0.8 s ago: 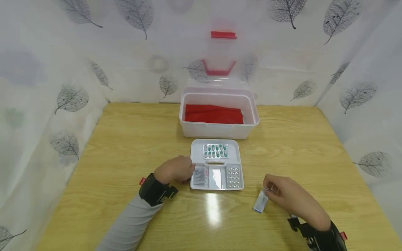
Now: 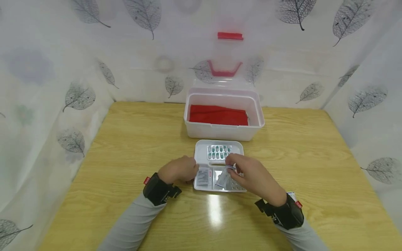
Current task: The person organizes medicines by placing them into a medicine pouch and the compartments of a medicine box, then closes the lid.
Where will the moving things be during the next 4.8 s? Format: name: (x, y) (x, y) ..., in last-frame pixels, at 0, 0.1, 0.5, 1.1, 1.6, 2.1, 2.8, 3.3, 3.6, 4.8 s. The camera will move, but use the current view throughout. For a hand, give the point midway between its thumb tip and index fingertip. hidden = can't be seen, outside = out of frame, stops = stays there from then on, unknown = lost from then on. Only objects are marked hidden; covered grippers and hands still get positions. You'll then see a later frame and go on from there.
small white and blue sachet: (292, 197) (292, 197) (292, 197) (292, 197) (292, 197) (292, 197) (298, 209) (288, 197) (277, 189) (220, 176)
right hand: (228, 169) (224, 169) (219, 171) (221, 169) (241, 172) (274, 186) (287, 196) (280, 188) (270, 181) (222, 169)

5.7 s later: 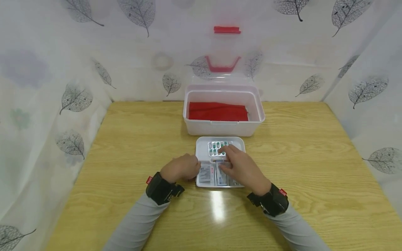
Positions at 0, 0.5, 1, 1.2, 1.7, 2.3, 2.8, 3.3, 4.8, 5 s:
small white and blue sachet: (222, 175) (221, 174) (220, 174) (222, 173) (226, 101) stops
white compartment tray: (220, 161) (220, 161) (220, 161) (220, 161) (220, 161) (223, 163) (218, 170) (209, 133) (212, 102) (211, 102)
left hand: (197, 170) (197, 169) (197, 170) (197, 170) (194, 166) (197, 165) (192, 176) (186, 155) (209, 118) (207, 118)
right hand: (220, 161) (222, 164) (222, 165) (225, 162) (245, 145) (270, 137) (269, 138) (266, 135) (259, 123) (259, 123)

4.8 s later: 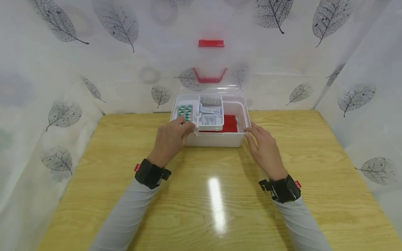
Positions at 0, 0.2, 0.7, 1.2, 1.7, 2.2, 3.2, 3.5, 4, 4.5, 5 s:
white compartment tray: (199, 113) (198, 113) (197, 115) (197, 115) (174, 157) stops
white first aid box with clear hinged lid: (211, 123) (211, 123) (211, 123) (211, 123) (211, 123) (209, 123) (213, 139) (212, 148) (209, 155) (210, 159) (209, 159)
left hand: (194, 129) (192, 129) (191, 132) (191, 134) (171, 110) (173, 97) (174, 113) (172, 122) (169, 129) stops
right hand: (246, 133) (246, 133) (245, 133) (245, 133) (245, 133) (245, 130) (250, 118) (248, 127) (246, 135) (244, 129) (244, 128)

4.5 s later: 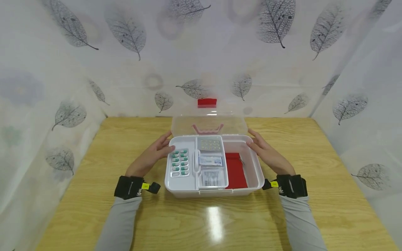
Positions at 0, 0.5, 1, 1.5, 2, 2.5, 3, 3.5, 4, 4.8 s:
left hand: (173, 139) (172, 138) (171, 136) (171, 142) (168, 147) (180, 154) (204, 167) (204, 170) (204, 175) unknown
right hand: (248, 136) (248, 135) (250, 132) (258, 136) (260, 143) stops

